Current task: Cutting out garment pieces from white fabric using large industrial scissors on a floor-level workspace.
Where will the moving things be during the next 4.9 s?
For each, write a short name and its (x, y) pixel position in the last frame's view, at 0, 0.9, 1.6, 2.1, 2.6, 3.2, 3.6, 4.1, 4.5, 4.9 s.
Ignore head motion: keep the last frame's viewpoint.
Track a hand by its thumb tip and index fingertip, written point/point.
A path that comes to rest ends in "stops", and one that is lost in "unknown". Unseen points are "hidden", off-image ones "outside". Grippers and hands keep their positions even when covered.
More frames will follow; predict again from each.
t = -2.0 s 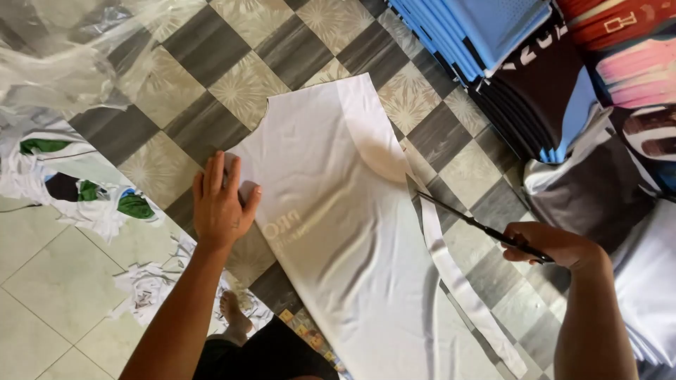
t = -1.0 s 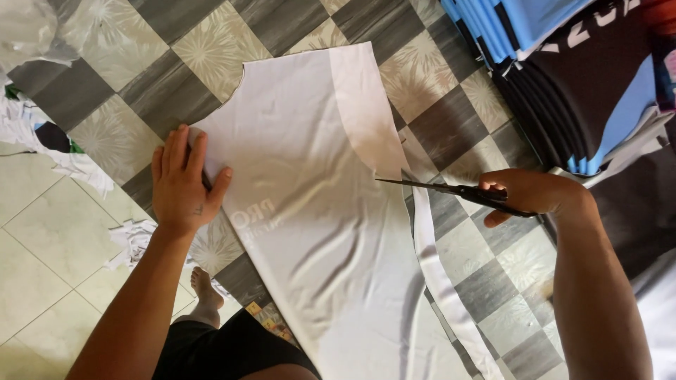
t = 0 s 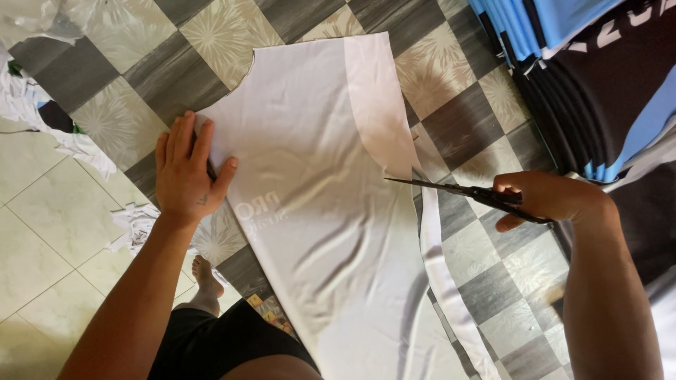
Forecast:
large black scissors: (463, 190) (465, 198) (454, 203) (445, 201) (445, 202) (442, 202) stops
right hand: (498, 234)/(501, 207) (492, 238)/(493, 220) (473, 242)/(474, 229) (463, 245)/(462, 220) (456, 242)/(464, 228) (452, 244)/(462, 226) (446, 243)/(461, 228) stops

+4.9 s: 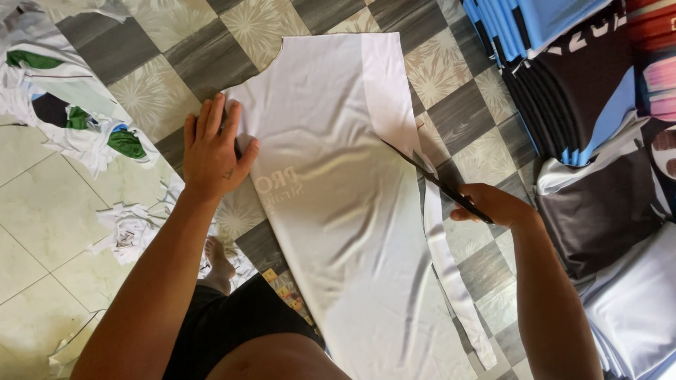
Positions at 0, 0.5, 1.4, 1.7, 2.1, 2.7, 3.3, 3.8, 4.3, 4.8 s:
large black scissors: (438, 184) (438, 183) (427, 180) (425, 179) (421, 182) (407, 177) (391, 171) (381, 163) (376, 144) (371, 124)
right hand: (446, 219)/(461, 211) (445, 221)/(460, 215) (430, 216)/(447, 209) (428, 216)/(446, 213) (420, 220)/(440, 218) (403, 210)/(421, 214) (383, 203)/(400, 212) (369, 189)/(385, 202) (360, 168)/(376, 184) (357, 150)/(374, 167)

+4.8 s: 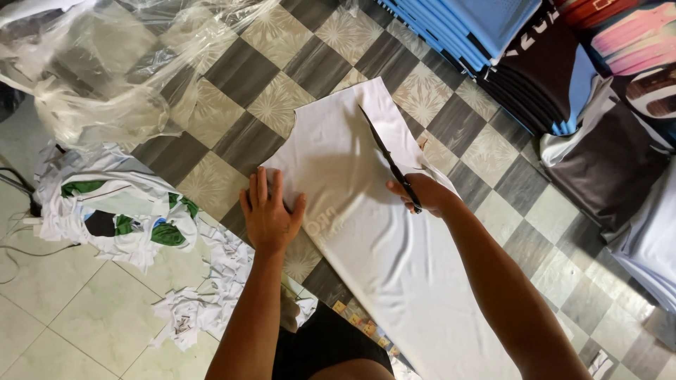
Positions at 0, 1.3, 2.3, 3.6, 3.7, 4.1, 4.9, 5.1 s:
large black scissors: (389, 158) (379, 142) (398, 154) outside outside (553, 367) (580, 350) (642, 343)
white shirt panel with PRO lettering: (389, 239) (389, 239) (389, 239) (375, 222) (369, 213) (376, 221) (420, 269) (433, 275)
white fabric offcut strip: (433, 171) (433, 171) (397, 129) outside outside outside stops
left hand: (302, 196)/(278, 172) (303, 198)/(279, 173) (301, 199)/(276, 175) (334, 149)/(326, 113) (331, 135)/(319, 100) (403, 311)/(423, 301) outside outside
right hand: (384, 183)/(402, 192) (372, 161)/(388, 173) (393, 179)/(415, 192) outside outside (511, 366)/outside (550, 363)/(550, 358) (580, 357)/(584, 364)

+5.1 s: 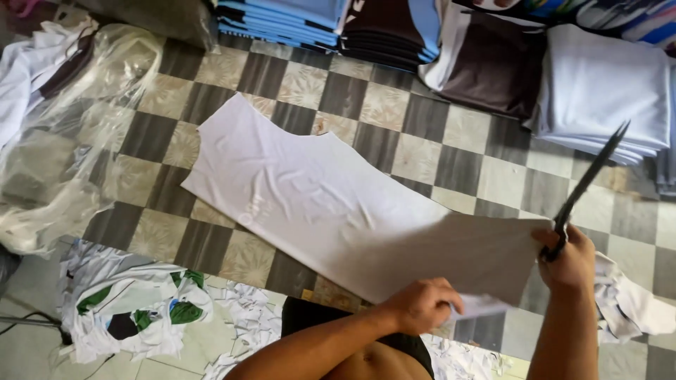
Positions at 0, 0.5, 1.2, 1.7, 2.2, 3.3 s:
large black scissors: (579, 192) (363, 125) (405, 146) (420, 165) (462, 159) (427, 229)
white shirt panel with PRO lettering: (354, 216) (297, 195) (288, 188) (303, 191) (329, 224) (281, 164)
left hand: (444, 306)/(462, 311) (297, 241)/(305, 235) (298, 247)/(296, 243) (366, 289)/(369, 279) (376, 323)/(392, 318) (303, 184)/(301, 154)
right hand: (536, 233)/(545, 238) (363, 158)/(369, 157) (401, 181)/(418, 187) (423, 203)/(422, 200) (454, 200)/(461, 199) (414, 258)/(426, 273)

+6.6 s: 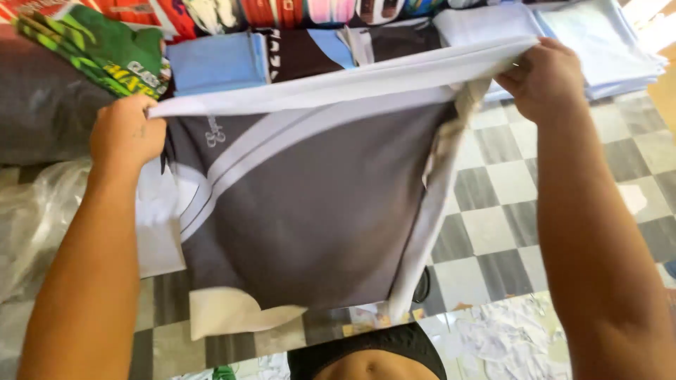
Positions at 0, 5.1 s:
brown and white printed fabric: (312, 195) (432, 196)
left hand: (156, 119)/(159, 108) (172, 346)/(162, 317)
right hand: (522, 54)/(525, 49) outside

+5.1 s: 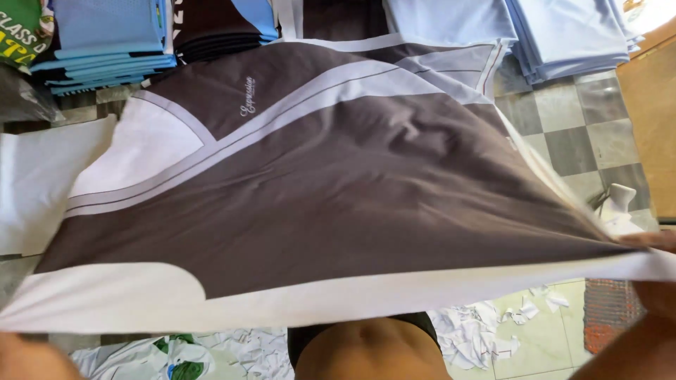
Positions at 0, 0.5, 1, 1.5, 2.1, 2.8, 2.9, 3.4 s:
brown and white printed fabric: (317, 190) (319, 168) (323, 215) (331, 238) (335, 217) (328, 211) stops
left hand: (21, 336)/(11, 306) (100, 302)/(103, 287) unknown
right hand: (644, 267)/(639, 233) (553, 231)/(554, 226) (608, 270)/(631, 277) (635, 222)/(640, 234) (519, 145)/(521, 145) (511, 133)/(512, 132) (512, 133)/(512, 131) (517, 134)/(515, 130)

